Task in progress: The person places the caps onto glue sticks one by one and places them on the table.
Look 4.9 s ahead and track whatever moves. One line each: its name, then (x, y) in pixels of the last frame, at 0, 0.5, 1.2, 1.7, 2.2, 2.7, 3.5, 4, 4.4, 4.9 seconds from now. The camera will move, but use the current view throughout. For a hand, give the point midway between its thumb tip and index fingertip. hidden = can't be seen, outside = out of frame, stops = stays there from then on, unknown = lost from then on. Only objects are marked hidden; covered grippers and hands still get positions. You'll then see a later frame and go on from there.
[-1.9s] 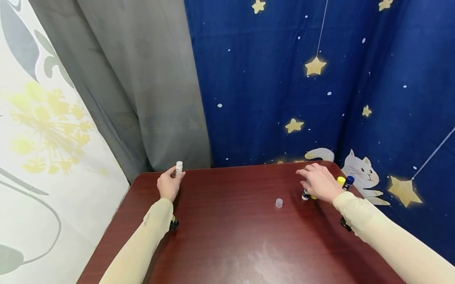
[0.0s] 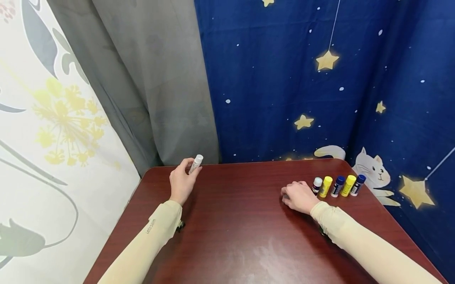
white glue stick: (196, 164) (202, 166) (210, 171) (217, 174) (224, 176) (227, 178) (229, 181) (231, 182) stops
small translucent cap: (284, 198) (277, 186) (270, 177) (264, 173) (258, 171) (253, 171) (247, 175) (245, 177) stops
left hand: (194, 165) (201, 166) (209, 171) (217, 174) (222, 175) (225, 178) (227, 181) (228, 183) stops
right hand: (279, 198) (271, 186) (264, 177) (258, 174) (251, 172) (247, 172) (240, 174) (238, 177) stops

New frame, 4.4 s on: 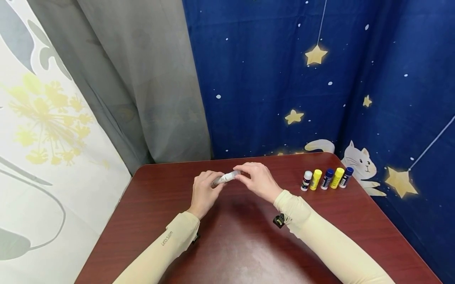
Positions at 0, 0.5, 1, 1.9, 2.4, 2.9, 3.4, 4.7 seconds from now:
white glue stick: (224, 178) (225, 179) (225, 180) (224, 182) (223, 179) (233, 173) (251, 170) (292, 176)
small translucent cap: (236, 173) (236, 174) (234, 176) (232, 179) (232, 174) (243, 168) (261, 165) (298, 170)
left hand: (221, 180) (223, 180) (223, 180) (221, 182) (219, 180) (219, 180) (219, 181) (213, 185)
right hand: (230, 174) (230, 176) (228, 176) (227, 179) (227, 175) (238, 169) (255, 165) (291, 171)

